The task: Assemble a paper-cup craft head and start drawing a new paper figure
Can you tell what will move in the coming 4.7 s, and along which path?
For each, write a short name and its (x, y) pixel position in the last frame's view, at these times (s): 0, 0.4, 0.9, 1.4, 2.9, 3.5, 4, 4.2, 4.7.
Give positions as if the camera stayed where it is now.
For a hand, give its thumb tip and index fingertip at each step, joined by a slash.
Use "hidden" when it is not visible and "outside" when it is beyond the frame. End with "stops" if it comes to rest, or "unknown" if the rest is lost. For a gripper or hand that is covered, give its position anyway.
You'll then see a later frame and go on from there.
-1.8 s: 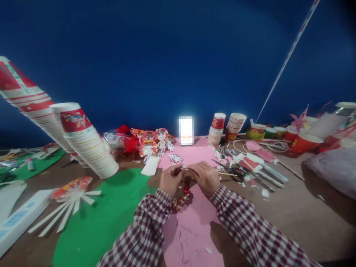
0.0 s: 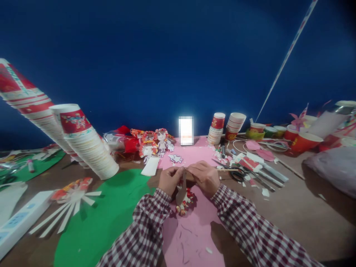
red and white paper-cup craft head with strips: (185, 200) (182, 201) (183, 200) (182, 200) (184, 199) (183, 195) (182, 193) (182, 193) (180, 195)
thin wooden stick: (220, 170) (219, 170) (219, 172) (220, 175) (220, 172) (221, 176) stops
left hand: (184, 169)/(185, 172) (183, 168)/(183, 176) (184, 170)/(185, 173) (185, 171)/(186, 172) (185, 172)/(184, 166) (185, 173)/(183, 164) (186, 172)/(187, 170) stops

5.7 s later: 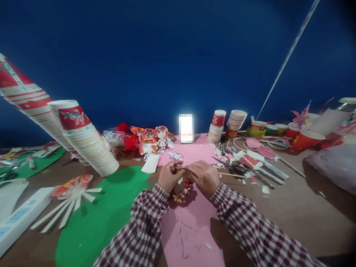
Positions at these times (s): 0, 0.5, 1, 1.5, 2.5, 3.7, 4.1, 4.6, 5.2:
left hand: (186, 170)/(183, 163) (184, 168)/(184, 174) (185, 169)/(186, 169) (185, 171)/(187, 168) (185, 170)/(187, 169) (184, 169)/(185, 175) (185, 170)/(186, 169) (186, 171)/(184, 165) (185, 170)/(186, 168)

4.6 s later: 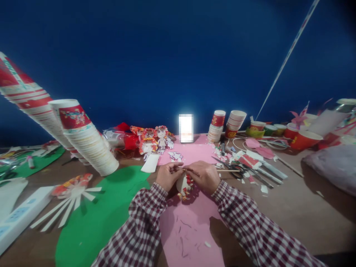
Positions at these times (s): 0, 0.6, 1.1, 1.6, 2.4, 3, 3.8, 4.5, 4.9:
thin wooden stick: (220, 170) (221, 170) (220, 171) (220, 172) (221, 176) (221, 177) (222, 177) (221, 173) (221, 174)
left hand: (185, 171)/(183, 164) (185, 169)/(186, 167) (185, 169)/(187, 171) (185, 170)/(185, 174) (185, 172)/(186, 171) (186, 174)/(183, 164) (186, 172)/(187, 174) stops

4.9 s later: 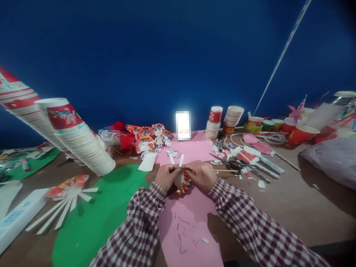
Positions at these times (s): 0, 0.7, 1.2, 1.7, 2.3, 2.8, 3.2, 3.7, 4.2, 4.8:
red and white paper-cup craft head with strips: (183, 183) (183, 181) (183, 181) (182, 181) (182, 179) (178, 176) (180, 177) (179, 179) (177, 180) (175, 177)
left hand: (182, 169)/(183, 170) (182, 171)/(184, 168) (182, 171)/(184, 167) (182, 170)/(183, 168) (179, 169)/(180, 165) (176, 167)/(176, 162) (179, 169)/(173, 156) (176, 163)/(177, 165) (175, 163)/(174, 163) (170, 161)/(171, 159)
right hand: (187, 170)/(182, 169) (189, 170)/(184, 168) (189, 170)/(182, 168) (188, 169)/(182, 167) (187, 167)/(183, 166) (189, 166)/(185, 166) (193, 160)/(189, 159) (189, 165)/(186, 165) (187, 167)/(185, 169) (186, 168)/(185, 170)

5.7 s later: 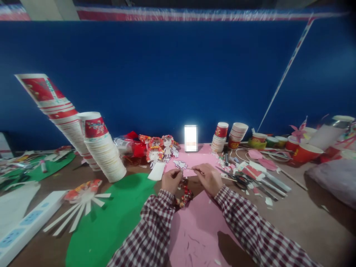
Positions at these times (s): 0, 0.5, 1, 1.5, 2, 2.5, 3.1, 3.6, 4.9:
red and white paper-cup craft head with strips: (183, 195) (185, 198) (185, 198) (184, 198) (182, 193) (182, 193) (182, 194) (183, 198) (187, 201)
thin wooden stick: (221, 177) (219, 175) (220, 180) (208, 177) (201, 175) (200, 175) (198, 176) (194, 174) (219, 177)
pink paper sheet with pen sketch: (197, 234) (197, 234) (197, 234) (197, 234) (231, 242) (252, 220) (268, 192) (264, 190) (264, 190)
left hand: (183, 172)/(184, 172) (187, 174)/(187, 173) (187, 174)/(187, 173) (184, 171)/(184, 172) (179, 168)/(177, 167) (178, 168)/(178, 168) (178, 168)/(178, 168) (182, 171)/(182, 171) (186, 175)/(184, 173)
right hand: (196, 171)/(192, 170) (194, 175)/(190, 173) (194, 175)/(190, 173) (195, 202)/(189, 189) (226, 262)/(213, 222) (243, 226)/(235, 201) (258, 193)/(250, 179) (191, 176)/(189, 170) (193, 175)/(189, 173)

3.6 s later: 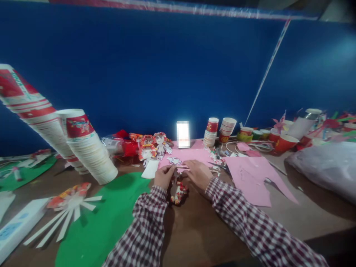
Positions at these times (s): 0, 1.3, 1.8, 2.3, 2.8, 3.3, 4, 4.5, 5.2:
red and white paper-cup craft head with strips: (179, 193) (182, 195) (184, 197) (184, 198) (185, 198) (184, 197) stops
thin wooden stick: (188, 168) (212, 170) (212, 170) (212, 171) (211, 169) (211, 168) (211, 168) (211, 169) (212, 174)
left hand: (176, 166)/(177, 167) (180, 170)/(178, 169) (180, 170)/(180, 169) (181, 170)/(181, 170) (179, 168)/(180, 170) (179, 169)/(180, 171) (180, 169)/(181, 173) (181, 169)/(181, 172) (181, 171)/(182, 170)

